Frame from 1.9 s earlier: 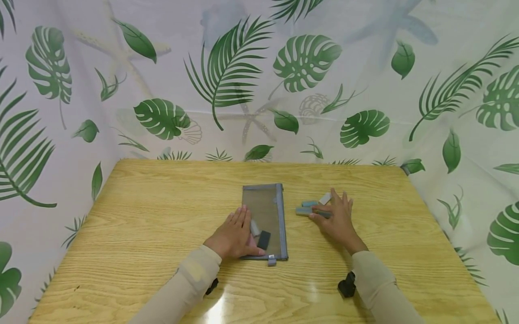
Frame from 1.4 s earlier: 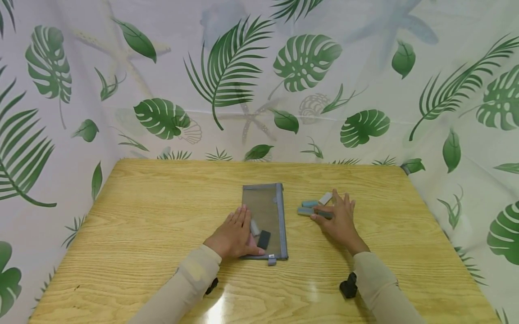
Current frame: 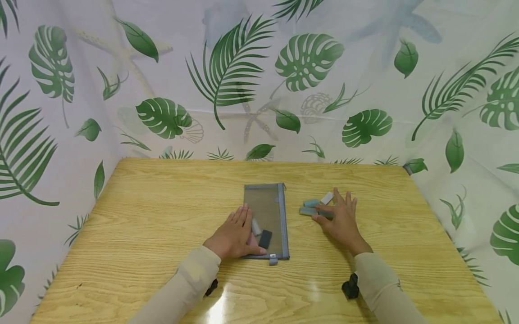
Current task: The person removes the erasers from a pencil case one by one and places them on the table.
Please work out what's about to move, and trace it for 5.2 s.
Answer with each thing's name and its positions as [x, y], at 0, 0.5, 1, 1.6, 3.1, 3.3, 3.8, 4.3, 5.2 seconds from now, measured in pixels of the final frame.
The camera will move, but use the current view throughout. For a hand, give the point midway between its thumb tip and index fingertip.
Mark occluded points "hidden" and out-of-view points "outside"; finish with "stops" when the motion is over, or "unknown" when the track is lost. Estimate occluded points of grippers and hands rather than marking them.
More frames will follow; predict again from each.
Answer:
right hand: [317, 207] [310, 210] [297, 216] [291, 221] [284, 230] [284, 231] [285, 233] [283, 232] [280, 232]

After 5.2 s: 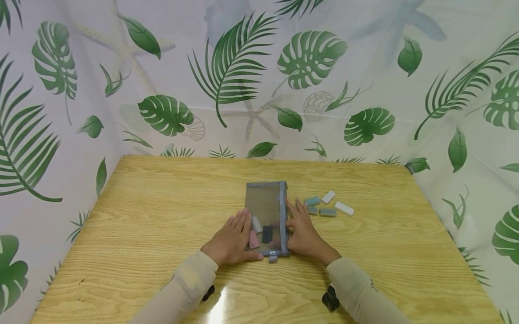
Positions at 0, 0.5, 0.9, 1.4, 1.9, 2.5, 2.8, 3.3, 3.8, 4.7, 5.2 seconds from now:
black eraser: [268, 234] [269, 233] [272, 231] [278, 228] [289, 222] [303, 219] [309, 221] [314, 224] stops
right hand: [281, 230] [286, 231] [285, 227] [290, 222] [296, 219] [310, 216] [316, 218] [321, 220] [322, 221] [322, 220] [308, 215]

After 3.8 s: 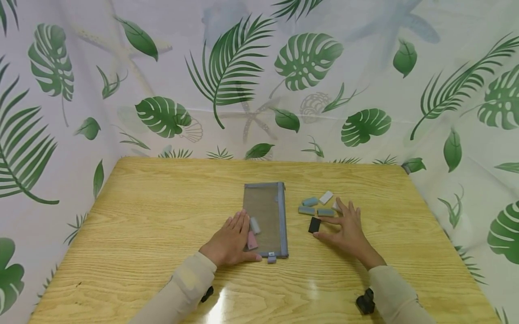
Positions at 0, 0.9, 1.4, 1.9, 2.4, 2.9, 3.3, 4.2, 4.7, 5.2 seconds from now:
right hand: [320, 222] [320, 220] [306, 216] [292, 216] [288, 217] [280, 223] [274, 219] [266, 218] stops

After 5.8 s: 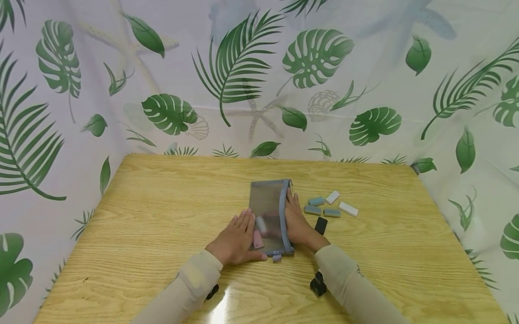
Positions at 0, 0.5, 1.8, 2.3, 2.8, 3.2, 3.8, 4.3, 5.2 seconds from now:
off-white eraser: [261, 224] [266, 225] [299, 217] [319, 215] [331, 220] [334, 226] stops
right hand: [273, 215] [280, 216] [305, 212] [324, 212] [335, 216] [338, 222] [338, 223] [338, 224] [330, 218]

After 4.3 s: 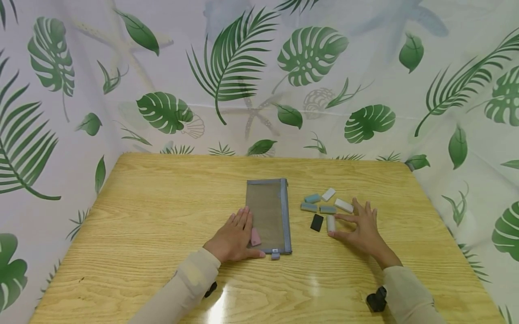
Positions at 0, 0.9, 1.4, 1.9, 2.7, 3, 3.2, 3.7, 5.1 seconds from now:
right hand: [334, 220] [326, 215] [310, 214] [297, 215] [291, 221] [290, 225] [283, 225] [272, 224] [268, 226]

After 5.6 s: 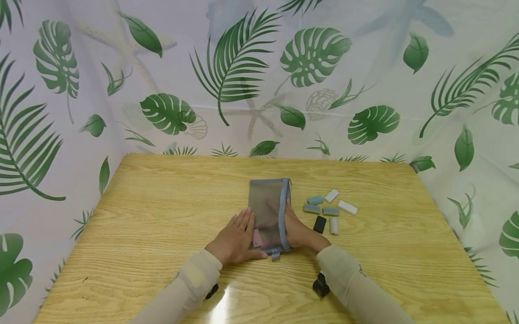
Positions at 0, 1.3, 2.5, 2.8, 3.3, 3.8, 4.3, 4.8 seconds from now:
pink eraser: [257, 238] [268, 232] [293, 222] [300, 219] [316, 214] [335, 217] [347, 220] [349, 223]
right hand: [270, 228] [292, 225] [301, 218] [308, 215] [323, 211] [341, 213] [352, 217] [354, 220]

